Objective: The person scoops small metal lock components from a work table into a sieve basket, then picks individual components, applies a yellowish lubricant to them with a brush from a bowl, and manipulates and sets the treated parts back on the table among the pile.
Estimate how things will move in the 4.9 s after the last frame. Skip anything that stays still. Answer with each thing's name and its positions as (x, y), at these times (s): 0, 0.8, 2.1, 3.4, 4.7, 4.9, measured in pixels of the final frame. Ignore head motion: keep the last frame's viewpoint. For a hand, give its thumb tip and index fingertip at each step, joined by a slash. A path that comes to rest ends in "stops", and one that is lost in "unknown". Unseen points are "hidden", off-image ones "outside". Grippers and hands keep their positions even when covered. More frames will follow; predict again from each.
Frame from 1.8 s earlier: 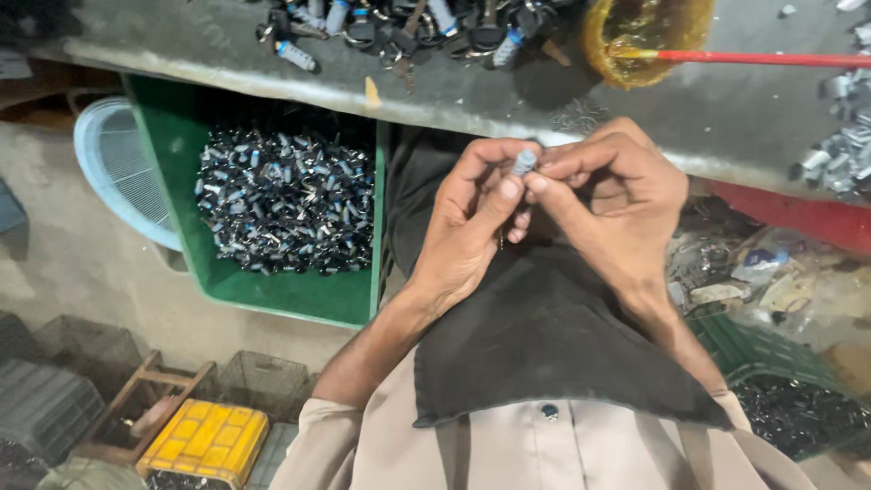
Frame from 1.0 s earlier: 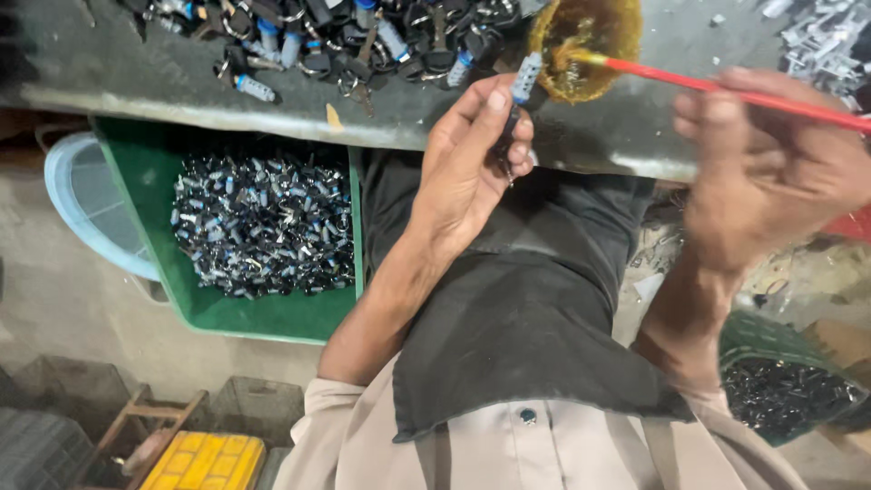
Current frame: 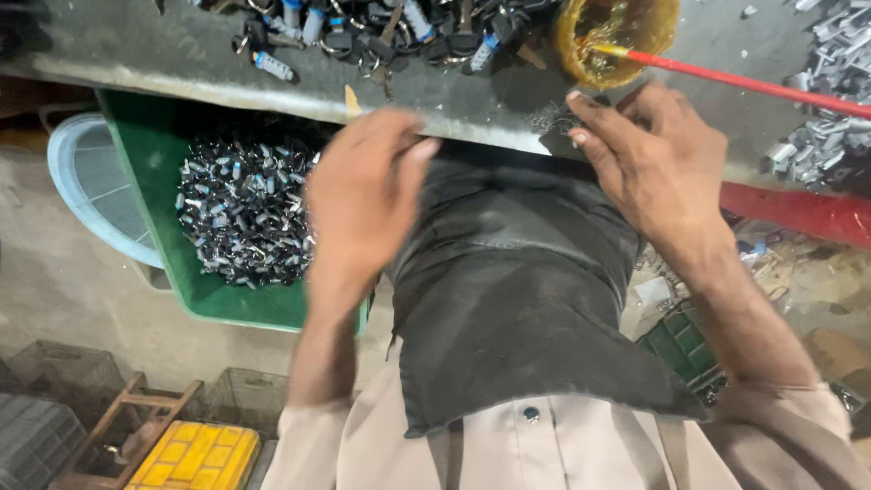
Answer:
lock cylinder with keys: (485, 52) (432, 66) (550, 171) hidden hidden hidden
lock cylinder with keys: hidden (488, 33) (488, 33) (488, 33) (410, 90) (410, 150)
left hand: (422, 147)/(410, 129) (442, 58)/(430, 48) (524, 187)/(546, 157) (487, 133)/(478, 129) (412, 110)/(403, 103) (398, 111)/(422, 150)
right hand: (576, 139)/(577, 107) (602, 176)/(618, 120) (630, 165)/(695, 105) (562, 175)/(518, 154) (583, 177)/(582, 137) (553, 155)/(551, 115)

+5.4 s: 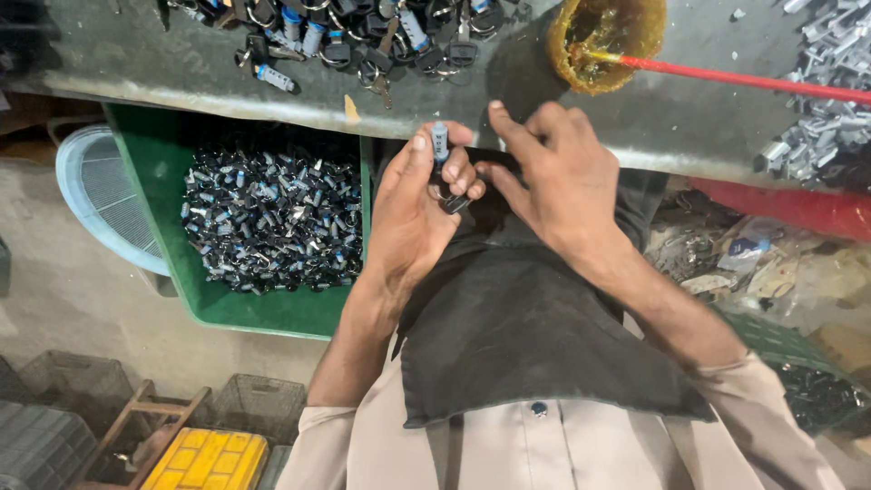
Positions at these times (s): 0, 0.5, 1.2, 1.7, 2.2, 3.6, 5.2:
red-handled brush: (735, 78) (735, 78) (735, 78) (735, 78) (739, 105) (725, 63) (725, 63)
lock cylinder with keys: (441, 150) (465, 160) (497, 177) (513, 170) (540, 98) hidden hidden
left hand: (422, 131)/(463, 138) (456, 149)/(486, 165) (494, 194)/(500, 170) (495, 183)/(507, 154) (513, 112)/(535, 90) (388, 101)/(356, 79) (383, 81)/(374, 74)
right hand: (492, 170)/(497, 114) (527, 175)/(540, 168) (521, 187)/(533, 178) (695, 110)/(756, 63) (784, 109)/(776, 107) (475, 185)/(466, 135) outside

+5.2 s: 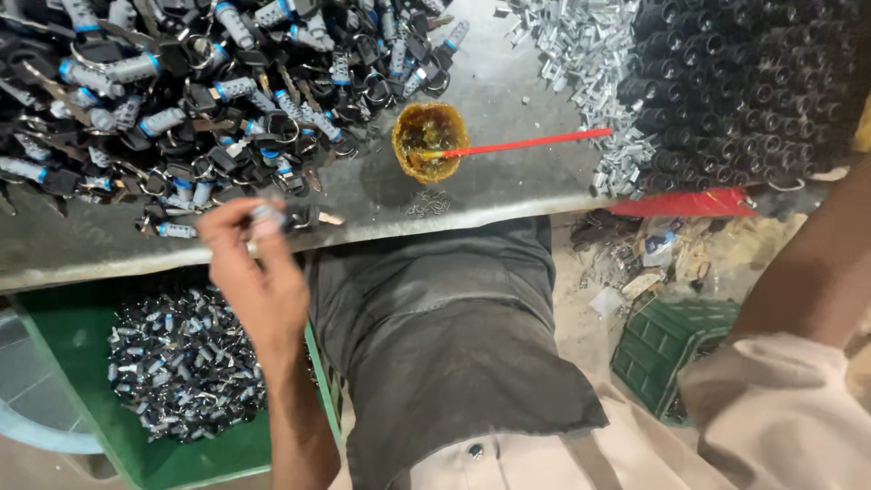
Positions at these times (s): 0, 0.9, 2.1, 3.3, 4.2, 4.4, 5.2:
red-handled brush: (517, 144) (517, 144) (517, 144) (541, 161) (493, 173) stops
lock cylinder with keys: (272, 218) (271, 272) (401, 247) (409, 187) hidden hidden hidden
lock cylinder with keys: hidden hidden hidden hidden hidden (340, 182) (396, 257)
left hand: (269, 215)/(261, 210) (278, 278)/(280, 262) (396, 260)/(399, 240) (386, 204)/(406, 192) (350, 126)/(334, 138) (347, 188)/(326, 181) (390, 271)/(400, 245)
right hand: (750, 43)/outside (643, 153)/(644, 104) (416, 252)/(425, 241) (566, 151)/(569, 147) (404, 244)/(392, 207) (404, 244)/(387, 216) (413, 262)/(422, 254)

